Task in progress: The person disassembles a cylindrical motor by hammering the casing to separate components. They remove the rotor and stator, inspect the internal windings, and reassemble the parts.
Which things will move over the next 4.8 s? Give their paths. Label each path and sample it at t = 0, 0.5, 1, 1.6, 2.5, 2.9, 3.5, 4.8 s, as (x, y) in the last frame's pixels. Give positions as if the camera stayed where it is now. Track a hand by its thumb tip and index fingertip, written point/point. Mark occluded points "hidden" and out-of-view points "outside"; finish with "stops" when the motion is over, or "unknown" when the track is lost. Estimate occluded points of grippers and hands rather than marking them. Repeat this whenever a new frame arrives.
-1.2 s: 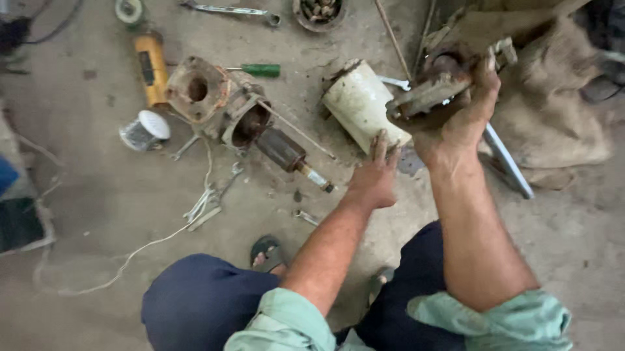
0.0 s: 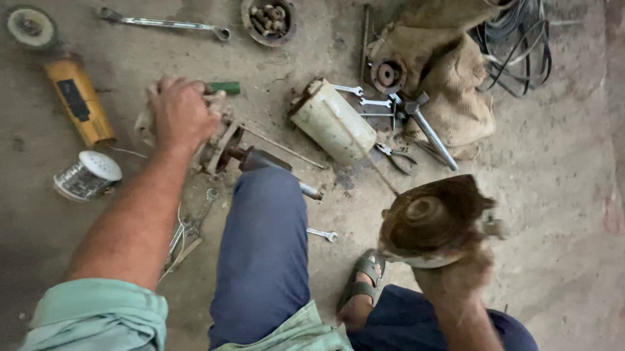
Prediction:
rusty round motor end cover with long bolt: (435, 220) (559, 256) (560, 208) (543, 172) (523, 189) (520, 181) (450, 179) (430, 179)
left hand: (221, 103)/(203, 100) (229, 90)/(219, 94) (220, 98)/(208, 100) (214, 104)/(201, 99) (211, 101)/(193, 104) (204, 110)/(185, 102) (206, 108)/(188, 100) (206, 94)/(184, 85)
right hand: (494, 249)/(438, 193) outside/(577, 184) outside/(598, 163) outside/(591, 146) (607, 212)/(544, 163) (597, 200)/(538, 151) (417, 217)/(515, 146) (396, 218)/(493, 139)

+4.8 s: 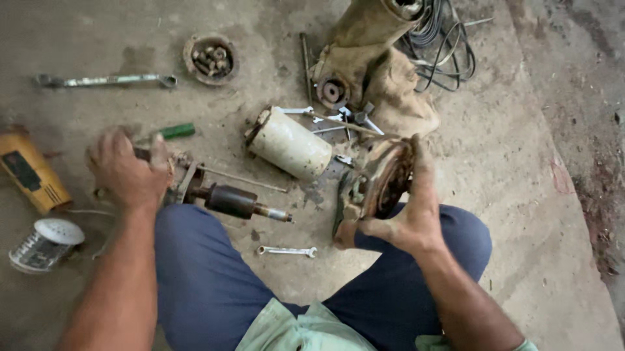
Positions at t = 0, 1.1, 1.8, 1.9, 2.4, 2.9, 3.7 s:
rusty round motor end cover with long bolt: (379, 182) (304, 184) (318, 187) (317, 189) (320, 188) (316, 184) (345, 184)
left hand: (159, 141)/(136, 137) (251, 180)/(280, 169) (264, 180)/(291, 176) (268, 181)/(297, 181) (266, 179)/(296, 173) (271, 177)/(300, 169) (309, 187)/(292, 193)
right hand: (358, 223)/(422, 138) (379, 184)/(389, 164) (350, 219)/(330, 189) (322, 244)/(311, 200) (378, 165)/(381, 149) (363, 177)/(346, 185) (353, 182)/(350, 184)

